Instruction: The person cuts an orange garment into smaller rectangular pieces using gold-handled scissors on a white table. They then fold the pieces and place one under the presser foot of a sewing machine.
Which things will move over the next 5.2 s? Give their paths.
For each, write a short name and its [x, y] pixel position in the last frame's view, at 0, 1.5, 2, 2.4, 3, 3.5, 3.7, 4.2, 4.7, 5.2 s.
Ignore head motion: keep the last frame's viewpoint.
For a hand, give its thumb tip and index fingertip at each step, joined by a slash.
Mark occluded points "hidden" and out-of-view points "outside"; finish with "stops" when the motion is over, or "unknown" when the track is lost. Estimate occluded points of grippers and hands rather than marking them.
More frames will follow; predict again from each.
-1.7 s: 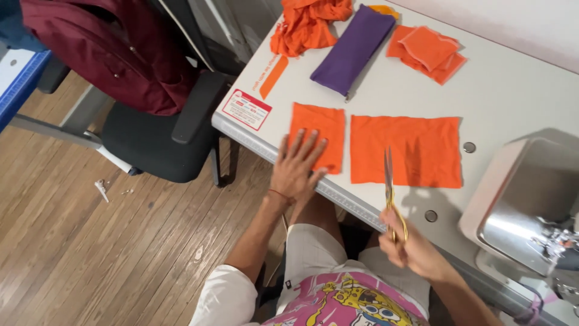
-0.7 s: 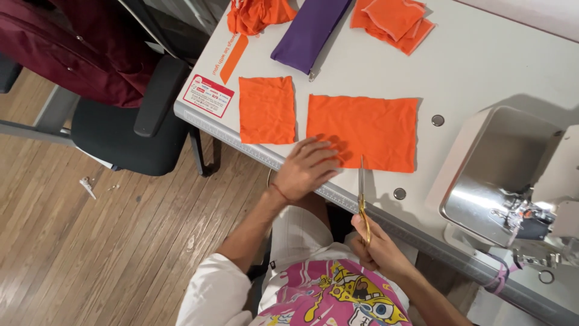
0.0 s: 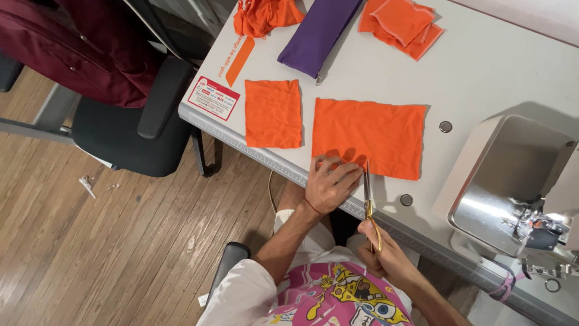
gold-handled scissors: [369, 206] [359, 190] [359, 181] [357, 178] [352, 172] [351, 162] [350, 155] [350, 146] [347, 140] [354, 126]
large orange fabric piece: [369, 138] [363, 144] [360, 144] [356, 143] [355, 145] [355, 146] [354, 147] [354, 147] [355, 147] [388, 155]
left hand: [359, 169]/[359, 171] [353, 182]/[354, 180] [354, 189]/[353, 184] [359, 199]/[357, 181] [360, 209]/[352, 187] [359, 207]/[353, 188] [360, 207]/[353, 187] [361, 209]/[352, 189] [363, 208]/[352, 189] [364, 210]/[356, 186]
right hand: [360, 222]/[365, 244] [350, 202]/[350, 220] [352, 186]/[350, 210] [356, 185]/[349, 208] [343, 174]/[347, 198] [344, 172]/[345, 193] [347, 162]/[346, 186] [344, 154]/[349, 176] [340, 151]/[346, 169] [340, 135]/[351, 152]

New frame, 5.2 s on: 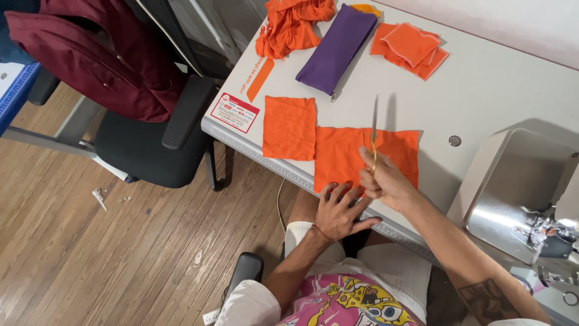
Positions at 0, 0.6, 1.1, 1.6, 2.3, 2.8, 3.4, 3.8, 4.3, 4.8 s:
gold-handled scissors: [374, 138] [377, 88] [341, 29] [337, 44] stops
large orange fabric piece: [394, 159] [394, 159] [394, 159] [394, 159] [427, 204] [446, 252] [469, 268] [467, 265] [475, 272] [486, 266]
left hand: [381, 220]/[372, 197] [348, 125]/[349, 117] [339, 42]/[335, 41] [365, 67]/[363, 53] [439, 189]/[447, 177] [484, 226]/[488, 228] [519, 248]/[519, 245] [513, 240]/[509, 232] [517, 280]/[534, 263] [522, 282]/[544, 261]
right hand: [358, 147]/[367, 163] [365, 115]/[365, 114] [344, 150]/[354, 122] [374, 237]/[391, 207] [411, 244]/[440, 228] [460, 257]/[460, 249] [485, 283]/[480, 273] [482, 285]/[482, 271] [477, 292]/[480, 276] [494, 298]/[489, 278]

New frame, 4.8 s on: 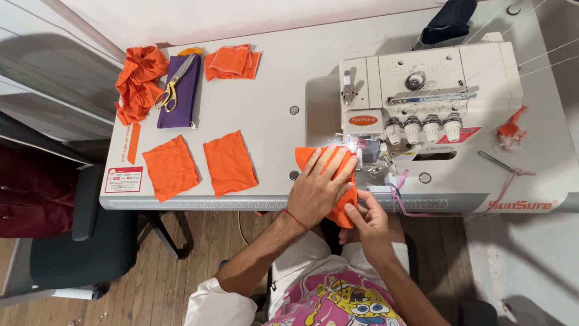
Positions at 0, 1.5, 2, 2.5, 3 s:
large orange fabric piece: [331, 186] [332, 178] [332, 177] stops
left hand: [353, 183]/[355, 159] [354, 168]/[346, 150] [356, 167]/[347, 150] [356, 164]/[346, 148] [357, 162]/[346, 146]
right hand: [347, 206]/[345, 194] [348, 208]/[347, 211] stops

